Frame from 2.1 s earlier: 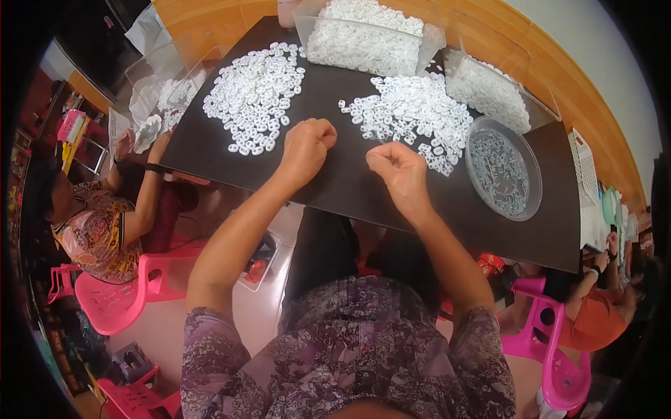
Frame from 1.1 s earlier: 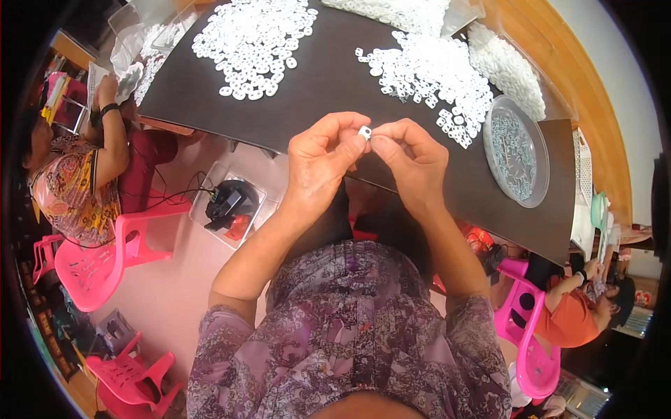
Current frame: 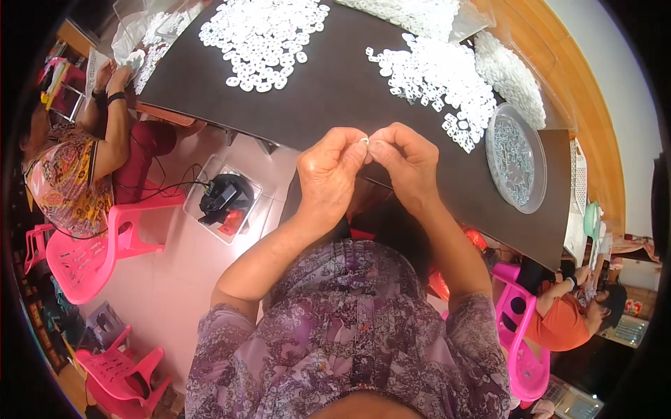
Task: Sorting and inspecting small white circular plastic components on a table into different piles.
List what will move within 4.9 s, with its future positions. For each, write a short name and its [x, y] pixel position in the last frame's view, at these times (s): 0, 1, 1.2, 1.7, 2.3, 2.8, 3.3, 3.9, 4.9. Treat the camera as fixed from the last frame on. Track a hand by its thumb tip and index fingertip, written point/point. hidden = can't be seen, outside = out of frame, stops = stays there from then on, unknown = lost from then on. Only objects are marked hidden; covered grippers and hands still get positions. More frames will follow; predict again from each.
small white plastic insert: [364, 141] [351, 122] [348, 117] [346, 118] [344, 112] [346, 119] [348, 127] [347, 130] [357, 132]
white oval plastic shell: hidden hidden hidden [370, 72] [361, 116] [369, 120] [365, 120] [362, 121] [361, 129]
left hand: [364, 143]/[365, 137] [348, 123]/[354, 121] [347, 116]/[351, 115] [345, 118]/[348, 115] [342, 111]/[346, 108] [345, 121]/[349, 111] [349, 128]/[352, 121] [349, 132]/[351, 126] [355, 133]/[356, 119]
right hand: [375, 145]/[372, 148] [381, 110]/[378, 110] [406, 70]/[401, 63] [379, 71]/[377, 69] [371, 116]/[362, 108] [375, 118]/[365, 111] [372, 123]/[365, 112] [371, 122]/[363, 114] [373, 130]/[366, 121]

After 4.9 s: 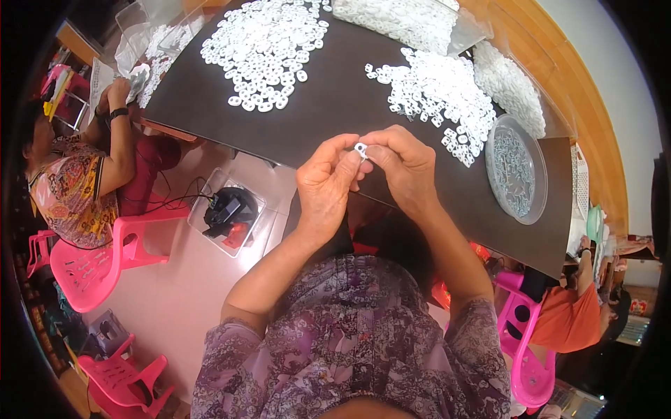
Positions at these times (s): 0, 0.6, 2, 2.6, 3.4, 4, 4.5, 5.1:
white oval plastic shell: [362, 149] [366, 148] [370, 156] [372, 158] [451, 105] hidden hidden hidden
left hand: [355, 153]/[357, 138] [354, 149]/[358, 138] [358, 158]/[362, 142] [365, 160]/[363, 149] [361, 97]/[366, 84] [371, 85]/[369, 83] [364, 92]/[365, 92] [363, 125]/[363, 126]
right hand: [374, 149]/[367, 141] [367, 166]/[370, 141] [372, 165]/[373, 149] [366, 162]/[377, 148] [459, 111]/[456, 107] [532, 67]/[534, 64] [428, 119]/[429, 114] [416, 129]/[414, 121]

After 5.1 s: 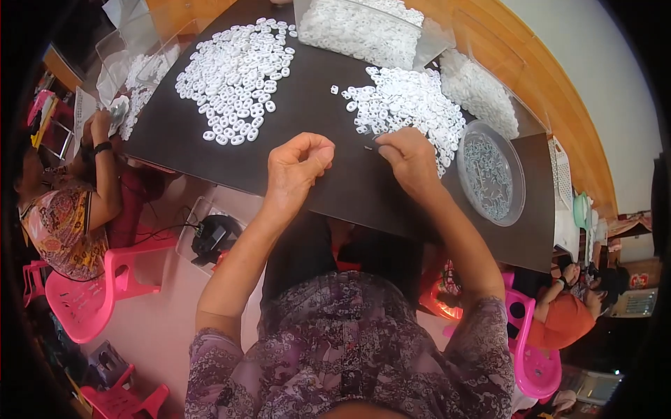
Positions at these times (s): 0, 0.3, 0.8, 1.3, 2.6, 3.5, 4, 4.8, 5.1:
small metal spring: [368, 148] [367, 146] hidden hidden [344, 149] hidden hidden hidden hidden
left hand: [331, 150]/[332, 151] [329, 156]/[330, 152] [354, 143]/[356, 144] [351, 134]/[349, 142] [340, 153]/[338, 143] [331, 166]/[332, 168] [328, 168]/[329, 169] [323, 171]/[324, 170] [321, 169]/[321, 168]
right hand: [386, 147]/[383, 140] [373, 147]/[374, 144] [366, 146]/[364, 148] [363, 140]/[362, 141] [349, 154]/[350, 151] [347, 172]/[345, 169] [340, 175]/[339, 171] [336, 172]/[335, 171] [335, 166]/[332, 168]

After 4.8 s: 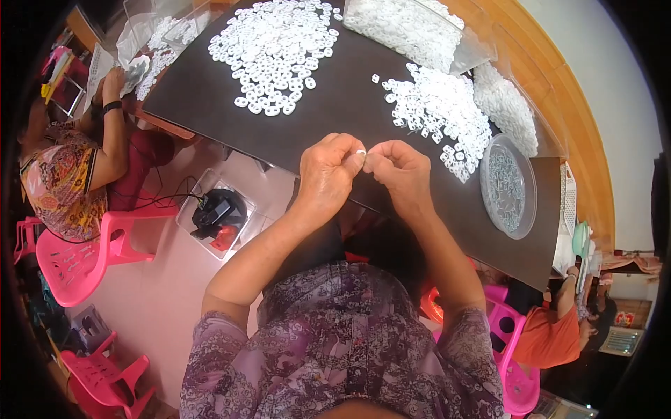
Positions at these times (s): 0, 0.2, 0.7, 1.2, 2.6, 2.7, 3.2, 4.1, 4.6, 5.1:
small white plastic insert: [361, 152] [359, 150] [357, 145] [357, 150] [353, 138] [353, 140] [354, 140] [362, 154] [365, 165] [362, 164]
small metal spring: hidden hidden hidden hidden [361, 138] [362, 140] [363, 140] [372, 152] [374, 164] [370, 164]
white oval plastic shell: hidden hidden hidden hidden hidden hidden hidden [384, 146] [385, 160] [377, 160]
left hand: [358, 157]/[358, 156] [356, 154]/[356, 154] [358, 148]/[361, 145] [357, 153]/[358, 150] [355, 141]/[355, 136] [355, 142]/[355, 138] [355, 142]/[355, 137] [361, 158]/[366, 144] [365, 169]/[367, 159] [363, 171]/[365, 160]
right hand: [371, 160]/[368, 159] [371, 154]/[367, 155] [372, 150]/[367, 151] [370, 151]/[366, 155] [397, 80]/[394, 74] [396, 91]/[394, 86] [391, 99]/[393, 95] [391, 144]/[382, 135] [392, 156]/[380, 156] [383, 161]/[377, 151]

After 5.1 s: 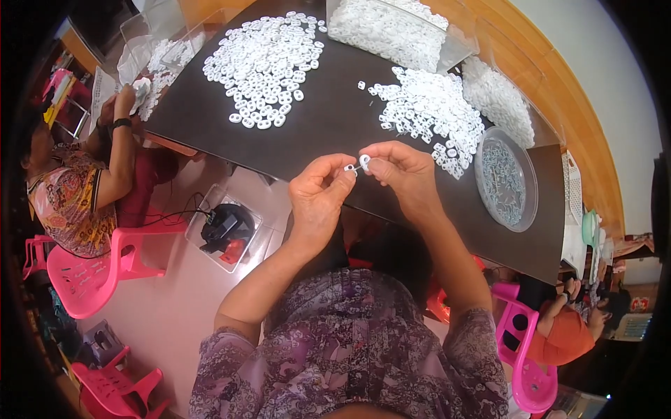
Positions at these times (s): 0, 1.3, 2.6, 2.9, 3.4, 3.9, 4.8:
small white plastic insert: [350, 168] [356, 167] [356, 166] [354, 174] [355, 180] [352, 178] [364, 182]
white oval plastic shell: [365, 162] [361, 166] [359, 169] [357, 175] [357, 181] [354, 179] [365, 182]
left hand: [351, 174]/[353, 163] [356, 172]/[358, 156] [350, 171]/[354, 160] [347, 177]/[352, 168] [347, 177]/[347, 173] [343, 177]/[347, 171] [352, 178]/[361, 175]
right hand: [370, 163]/[364, 154] [367, 173]/[364, 161] [362, 182]/[362, 161] [361, 184]/[361, 168] [356, 186]/[363, 173] [356, 184]/[359, 170] [368, 185]/[371, 173]

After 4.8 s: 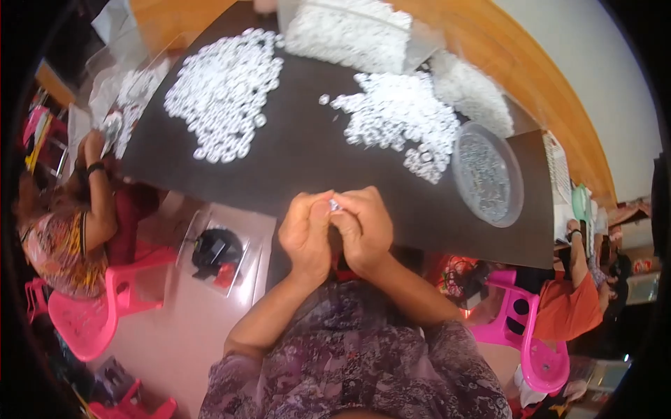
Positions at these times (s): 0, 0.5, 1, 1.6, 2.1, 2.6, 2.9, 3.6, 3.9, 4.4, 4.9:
small white plastic insert: [333, 205] [502, 72] hidden hidden hidden hidden hidden hidden hidden hidden hidden
white oval plastic shell: [334, 205] [502, 72] hidden hidden hidden hidden hidden hidden hidden hidden hidden
small white plastic insert: [324, 100] [324, 100] [322, 121] [320, 151] [303, 165] [303, 162] [301, 164] [297, 169] [299, 171] [303, 174] [325, 190]
left hand: [320, 203]/[330, 198] [309, 156]/[310, 144] [316, 100]/[319, 98] [315, 149]/[314, 153] [303, 166]/[305, 165] [298, 163]/[303, 164] [296, 163]/[299, 159] [295, 170]/[299, 168] unknown
right hand: [338, 208]/[339, 196] [503, 73]/[507, 67] [443, 103]/[441, 97] [327, 158]/[322, 154] [349, 122]/[346, 115] [340, 114]/[343, 117] [340, 114]/[343, 114] [369, 116]/[367, 115] [373, 147]/[370, 145] [377, 149]/[374, 148] [343, 191]/[341, 184]

